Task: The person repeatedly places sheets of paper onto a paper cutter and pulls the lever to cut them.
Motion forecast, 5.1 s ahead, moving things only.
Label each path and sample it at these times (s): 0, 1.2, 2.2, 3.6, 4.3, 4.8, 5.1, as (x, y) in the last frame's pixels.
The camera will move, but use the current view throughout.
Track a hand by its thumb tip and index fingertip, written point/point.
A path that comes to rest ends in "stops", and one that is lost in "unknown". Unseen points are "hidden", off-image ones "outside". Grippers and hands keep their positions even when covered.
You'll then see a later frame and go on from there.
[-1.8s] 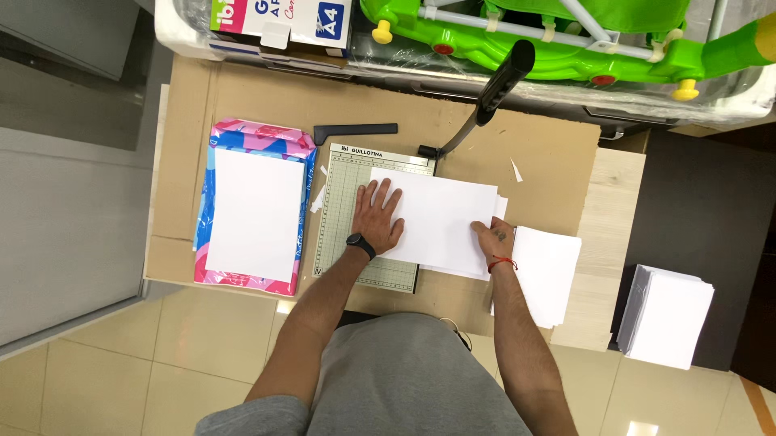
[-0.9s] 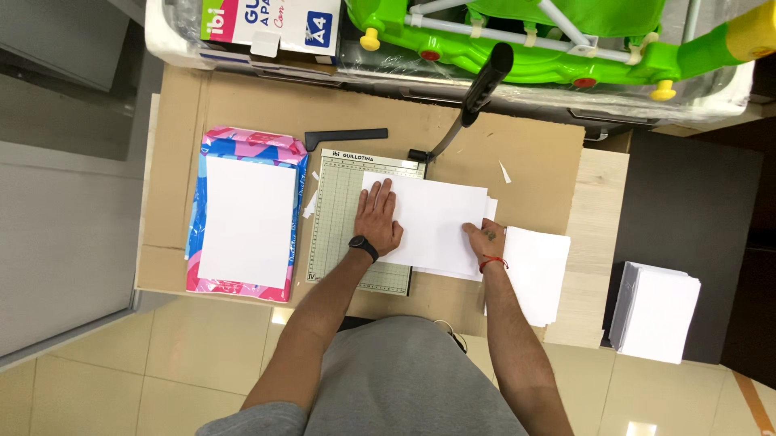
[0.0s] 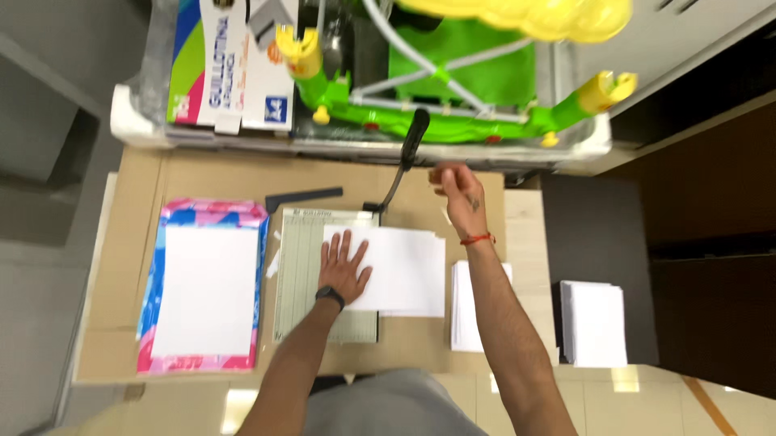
black paper cutter lever: (407, 160) (376, 296) (381, 278) (406, 159) stops
white paper sheet: (380, 268) (378, 271) (372, 265) (382, 269) (411, 264) stops
white paper sheet: (207, 291) (207, 291) (207, 291) (207, 291) (207, 291) (207, 291) (195, 281)
left hand: (372, 268)/(367, 240) (367, 269)/(367, 243) (365, 265)/(363, 237) (394, 267)/(383, 236) (375, 383)/(376, 381) (298, 399)/(296, 381) (282, 406)/(280, 389)
right hand: (446, 170)/(436, 166) (376, 354)/(373, 369) (382, 328)/(398, 300) (403, 292)/(404, 292) (349, 307)/(360, 312) (222, 351)/(214, 326) (220, 353)/(204, 321)

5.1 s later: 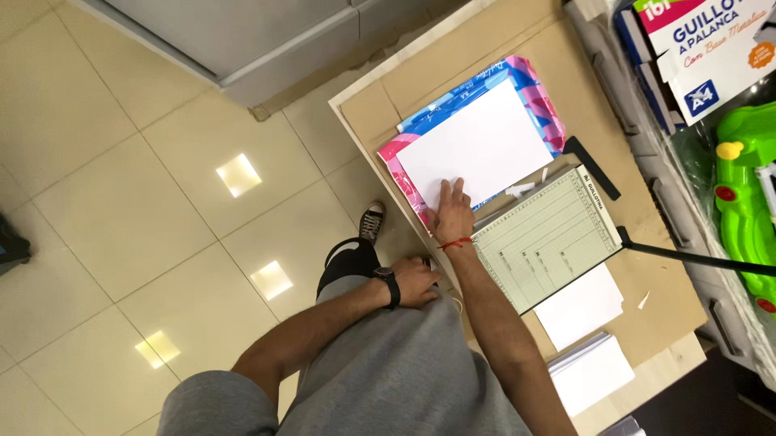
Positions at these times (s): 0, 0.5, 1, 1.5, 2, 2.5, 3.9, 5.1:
white paper sheet: (474, 148) (472, 147) (479, 143) (485, 143) (486, 141) (485, 142) (484, 140) (549, 260)
left hand: (436, 298)/(435, 281) (434, 291)/(437, 275) (429, 290)/(436, 275) (428, 289)/(434, 275) (429, 289)/(434, 275) (430, 288)/(434, 274) (426, 284)/(432, 271) (524, 221)/(541, 206)
right hand: (426, 211)/(444, 180) (424, 211)/(443, 181) (436, 206)/(448, 176) (439, 197)/(446, 199) (431, 189)/(447, 169) (417, 198)/(447, 166) (417, 199)/(448, 166) (571, 313)/(581, 312)

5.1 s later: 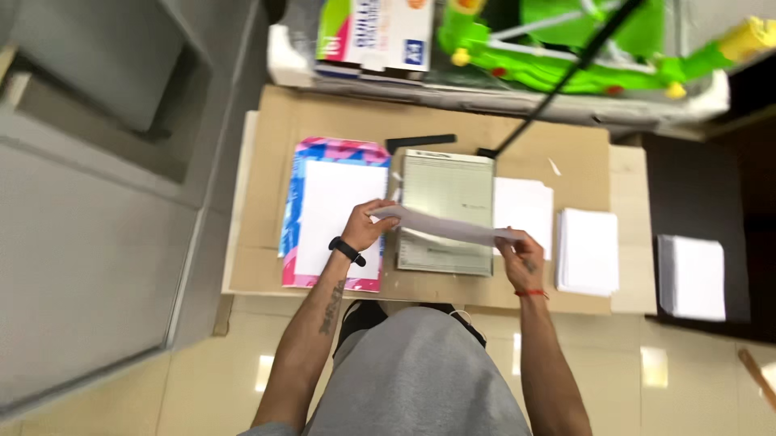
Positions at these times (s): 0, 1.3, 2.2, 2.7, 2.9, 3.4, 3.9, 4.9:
white paper sheet: (441, 226) (488, 228) (498, 216) (495, 217) (495, 217) (492, 217) stops
left hand: (403, 221)/(400, 203) (448, 224)/(443, 216) (475, 209)/(473, 183) (474, 210)/(471, 185) (474, 210)/(470, 185) (474, 209)/(469, 184) (490, 205)/(475, 180) (491, 201)/(477, 177)
right hand: (497, 238)/(498, 232) (528, 230)/(530, 225) (528, 214)/(532, 215) (525, 215)/(528, 217) (523, 213)/(527, 215) (524, 216)/(527, 216) (522, 215)/(525, 217) (518, 213)/(520, 214)

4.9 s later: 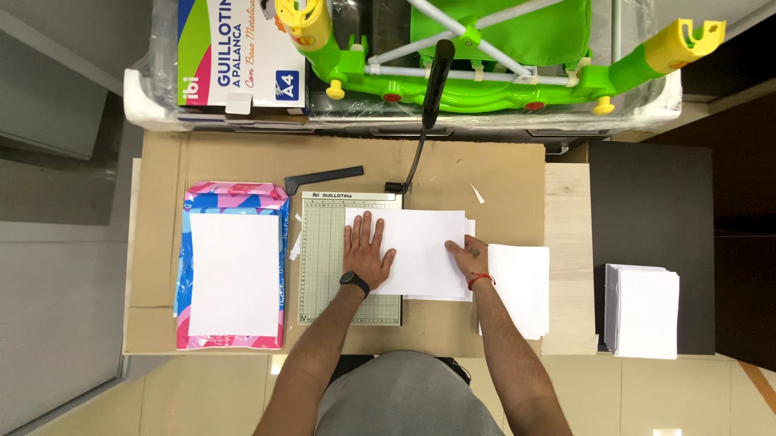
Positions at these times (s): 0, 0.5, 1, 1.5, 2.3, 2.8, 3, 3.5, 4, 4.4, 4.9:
black paper cutter lever: (428, 121) (428, 121) (421, 105) (407, 272) (409, 268) (405, 284) (411, 263) (432, 134) (440, 107) stops
white paper sheet: (406, 252) (408, 251) (407, 245) (404, 248) (375, 251) (377, 248) (377, 241) (378, 247) (378, 243) (411, 249) (445, 249)
left hand: (396, 247)/(383, 218) (398, 247)/(387, 219) (396, 241)/(393, 214) (394, 245)/(390, 215) (395, 252)/(394, 225) (392, 245)/(390, 218) (390, 243)/(389, 214) (394, 246)/(391, 217) (396, 243)/(390, 214) (428, 245)/(420, 216) (447, 332)/(453, 316)
right hand: (448, 245)/(452, 244) (459, 236)/(469, 229) (454, 37)/(445, 14) (398, 335)/(414, 331) (409, 324)/(398, 345) (377, 333)/(390, 343) (389, 313)/(420, 270) (430, 119)/(440, 130) (425, 204)/(428, 203) (438, 266)/(438, 264) (463, 276)/(471, 284)

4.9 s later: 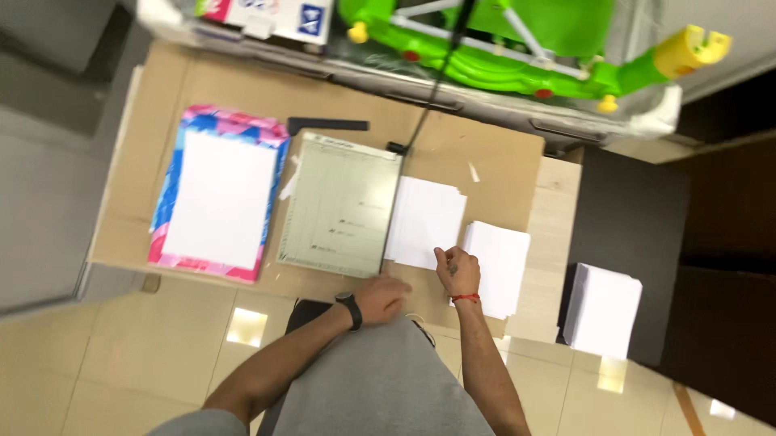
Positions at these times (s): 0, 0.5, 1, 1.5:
white paper sheet: (222, 200) (222, 200) (222, 200) (203, 188)
left hand: (410, 300)/(419, 286) (343, 317)/(339, 309) (280, 334)/(281, 315) (269, 335)/(273, 310)
right hand: (436, 249)/(443, 259) (287, 253)/(302, 253) (235, 264)/(235, 240) (235, 252)/(223, 231)

